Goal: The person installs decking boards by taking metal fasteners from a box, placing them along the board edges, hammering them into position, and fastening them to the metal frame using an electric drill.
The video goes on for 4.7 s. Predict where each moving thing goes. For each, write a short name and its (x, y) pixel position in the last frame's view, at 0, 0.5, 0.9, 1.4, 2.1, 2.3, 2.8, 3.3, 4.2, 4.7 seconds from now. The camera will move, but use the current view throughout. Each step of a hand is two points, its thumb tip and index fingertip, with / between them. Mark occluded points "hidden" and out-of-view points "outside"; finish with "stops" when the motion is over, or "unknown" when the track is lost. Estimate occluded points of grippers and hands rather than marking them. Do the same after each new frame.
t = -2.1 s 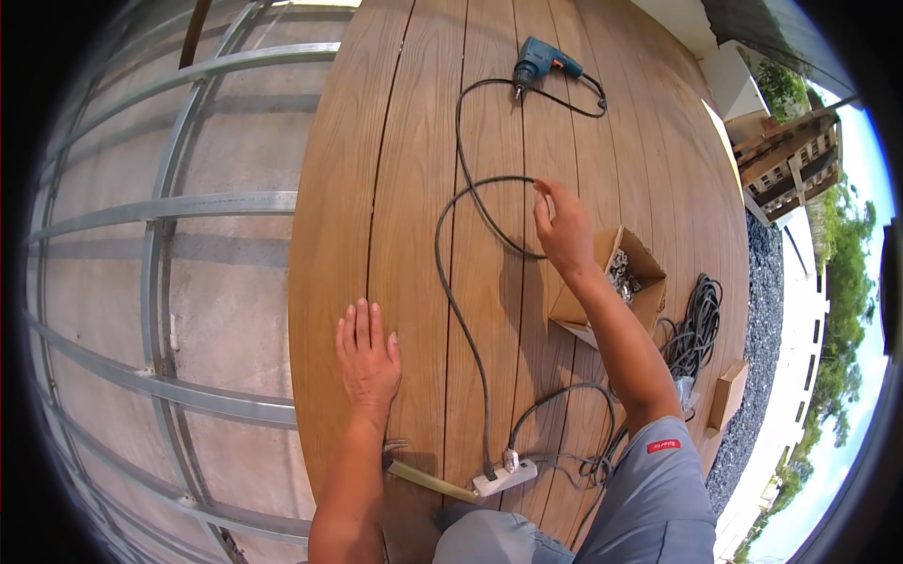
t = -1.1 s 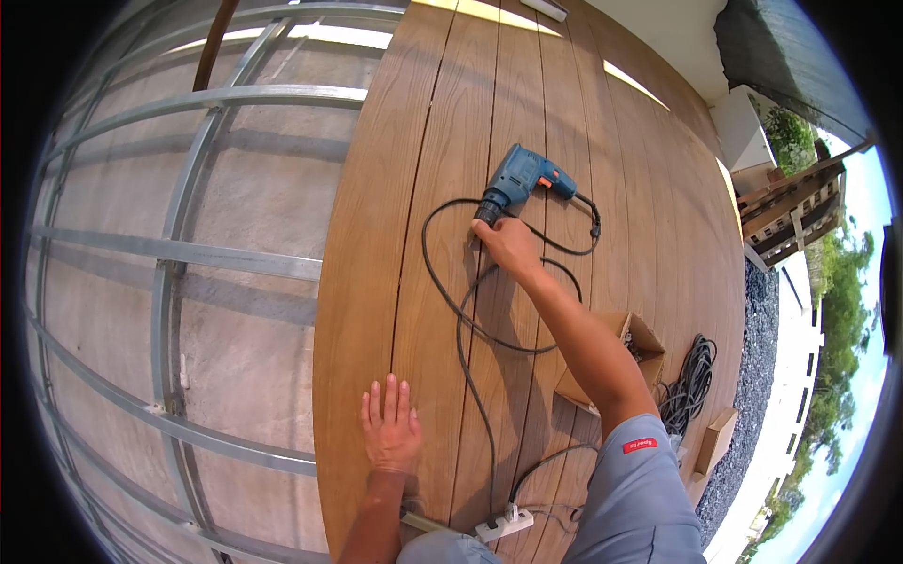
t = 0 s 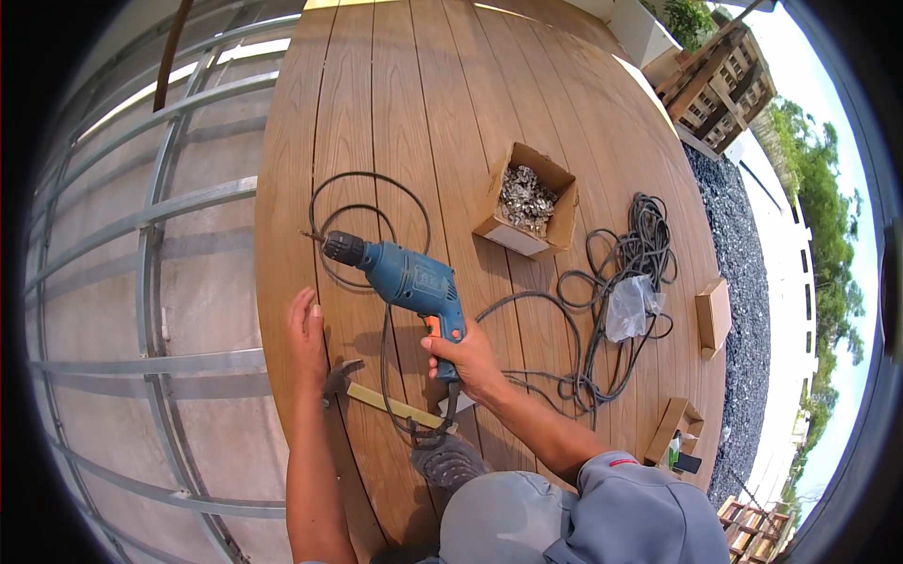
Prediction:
blue corded electric drill: (406, 276) (313, 457) (299, 494) outside outside outside outside outside outside outside
cardboard box of metal fasteners: (526, 202) (526, 202) (511, 200) (301, 260) (288, 322) (295, 320) stops
small screw: hidden hidden hidden hidden hidden hidden hidden (290, 387) (298, 529) (295, 523)
left hand: (312, 313)/(309, 295) (249, 446)/(263, 428) (246, 462)/(260, 454) (315, 539)/(337, 534) outside/(342, 550) outside/(346, 544) (326, 560)/(343, 540) (339, 538)/(346, 520) (376, 547)/(374, 530) (369, 536)/(371, 525)
right hand: (418, 342)/(429, 328) (434, 357)/(433, 334) (510, 229)/(508, 220) (348, 308)/(345, 302) (345, 356)/(347, 347) (336, 348)/(333, 347) (335, 345)/(336, 340) (288, 388)/(286, 385) (286, 525)/(295, 526) (285, 524)/(296, 524)

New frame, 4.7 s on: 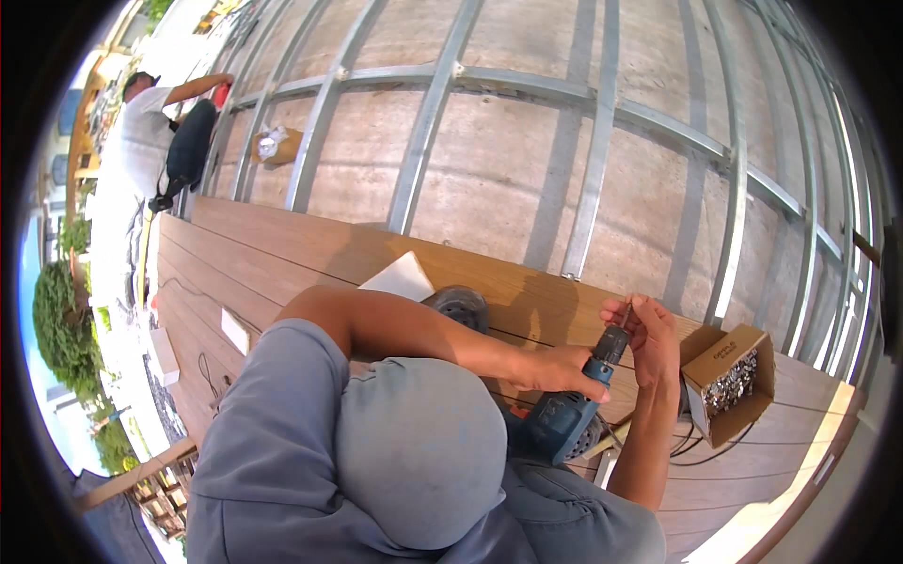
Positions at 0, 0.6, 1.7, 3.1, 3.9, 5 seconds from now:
blue corded electric drill: (569, 409) (593, 352) (599, 301) (571, 243) (576, 227) (574, 243)
small screw: (629, 305) (603, 221) (567, 275) (560, 250) stops
left hand: (605, 400)/(593, 388) (628, 317)/(626, 307) (601, 280)/(615, 300) (605, 321)/(624, 289) (599, 312)/(618, 284) (596, 324)/(613, 287)
right hand: (636, 294)/(622, 299) (657, 344)/(636, 330) (618, 372)/(649, 321) (592, 374)/(624, 316) (579, 365)/(612, 308) (591, 367)/(613, 307)

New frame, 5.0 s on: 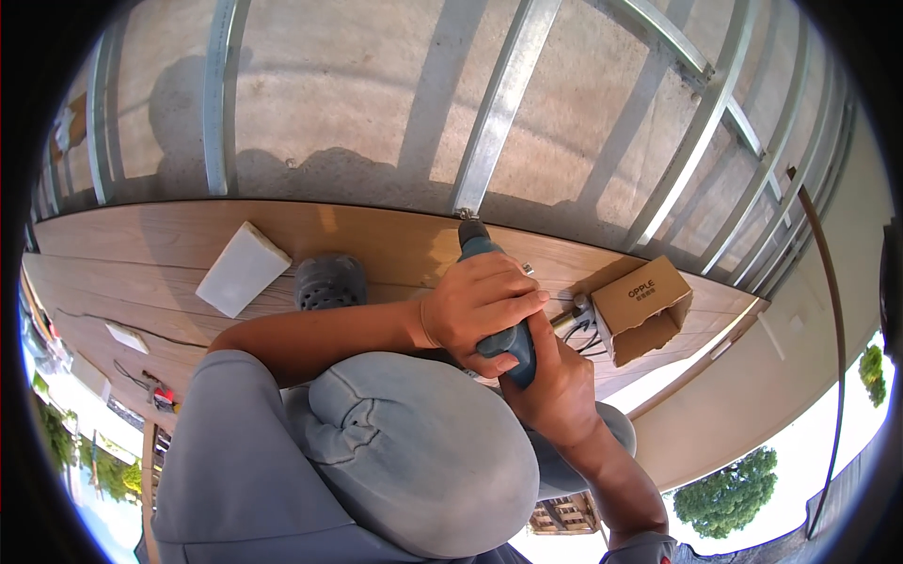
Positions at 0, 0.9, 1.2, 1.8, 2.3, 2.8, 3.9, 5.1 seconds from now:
blue corded electric drill: (499, 307) (640, 368) (591, 387) (521, 313) stops
claw hammer with yellow handle: (564, 320) (564, 320) (564, 320) (564, 320) (566, 313) (585, 336) (231, 152) (413, 207)
small metal decking clip: (529, 269) (519, 262) (428, 231) (233, 179) (221, 172) hidden (217, 189) (217, 189)
left hand: (516, 358)/(542, 300) (503, 268)/(510, 256) (509, 273)/(520, 259) (255, 176)/(236, 159) (233, 165)/(215, 170) (228, 171)/(215, 170) (182, 191)/(180, 177) (179, 197)/(180, 183)
right hand: (505, 366)/(535, 300) (629, 390)/(677, 339) (583, 410)/(577, 381) (537, 326)/(517, 309) (555, 304)/(573, 313) (580, 331)/(600, 328) (239, 165)/(244, 136) (405, 219)/(424, 198)

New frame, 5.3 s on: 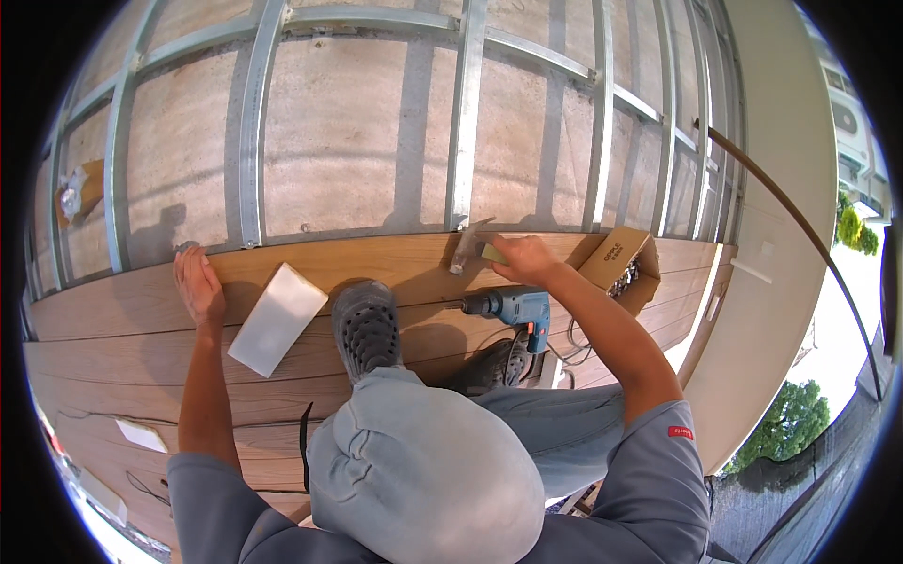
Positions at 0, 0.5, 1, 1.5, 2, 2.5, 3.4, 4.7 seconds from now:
blue corded electric drill: (522, 307) (522, 307) (522, 307) (522, 307) (522, 307) (522, 307) (512, 306) (510, 232)
small screw: hidden hidden hidden hidden hidden hidden (486, 296) (348, 231)
left hand: (202, 260)/(202, 249) (187, 255)/(184, 245) (191, 255)/(180, 238) (197, 253)/(183, 235) (218, 246)/(208, 227) (291, 224)/(291, 199) (475, 306)/(479, 294) (317, 231)/(333, 229)
right hand: (490, 264)/(495, 246) (602, 261)/(608, 270) (588, 293)/(583, 287) (573, 274)/(583, 276) (578, 284)/(586, 283) (582, 276)/(589, 279) (510, 308)/(508, 306) (542, 296)/(545, 249)

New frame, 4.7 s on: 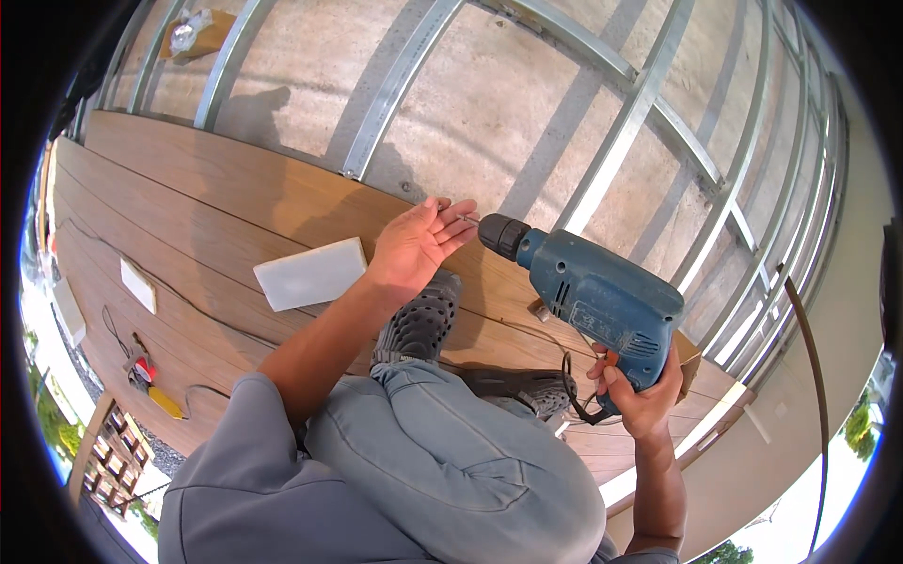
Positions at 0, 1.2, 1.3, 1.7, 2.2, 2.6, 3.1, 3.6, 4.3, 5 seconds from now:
blue corded electric drill: (600, 293) (493, 230) (473, 207) (447, 182) (420, 168) (411, 190) (399, 192) (396, 193) (397, 190) (311, 172)
small screw: (460, 214) (388, 190) (369, 181) (368, 173) (307, 182) (299, 177) (293, 173) (291, 175) hidden hidden
left hand: (429, 198)/(447, 204) (380, 188)/(398, 183) (374, 183)/(391, 171) (376, 180)/(388, 161) (350, 194)/(364, 180) (352, 186)/(349, 155) (326, 186)/(328, 146) (306, 192)/(328, 148) (322, 187)/(330, 148) (269, 167)/(316, 143)
right hand: (609, 370)/(630, 329) (505, 297)/(494, 200) (480, 270)/(471, 179) (444, 224)/(423, 144) (417, 198)/(369, 128) (402, 234)/(381, 147) (393, 230)/(354, 145) (394, 234)/(347, 149) (396, 224)/(354, 148) (332, 204)/(331, 158)

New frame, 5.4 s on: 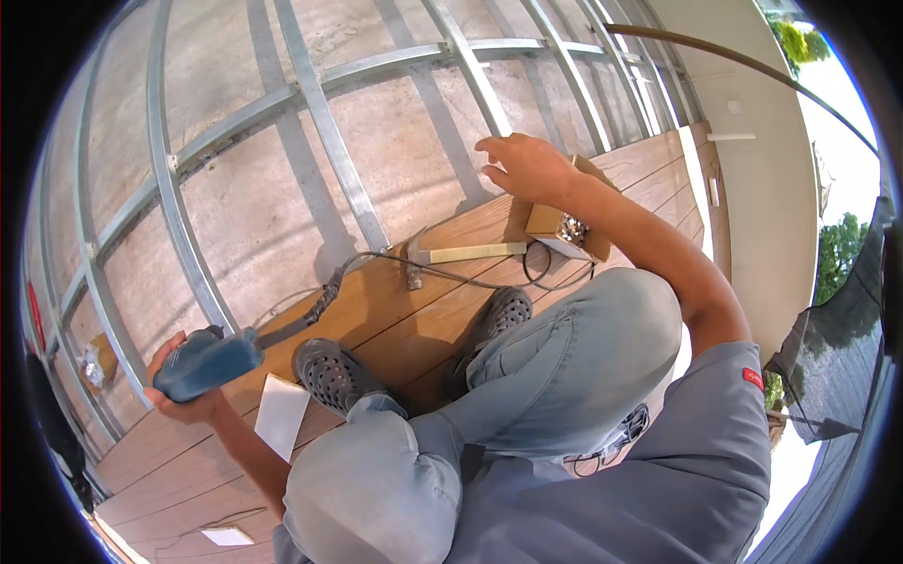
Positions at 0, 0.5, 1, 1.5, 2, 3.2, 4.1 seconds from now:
blue corded electric drill: (198, 367) (185, 367) (131, 366) (151, 185) (381, 78) (515, 129) (504, 180)
cardboard box of metal fasteners: (571, 219) (591, 204) (654, 214) stops
claw hammer with yellow handle: (463, 254) (463, 254) (463, 254) (449, 259) (583, 286) (605, 303) (605, 303)
left hand: (148, 393)/(165, 343) (124, 377)/(154, 322) (66, 353)/(109, 296) unknown
right hand: (489, 170)/(480, 146) (560, 228)/(565, 217) (633, 206)/(636, 203) (437, 266)/(441, 256) (575, 288)/(586, 282) (628, 233)/(635, 239) (557, 167)/(552, 167)

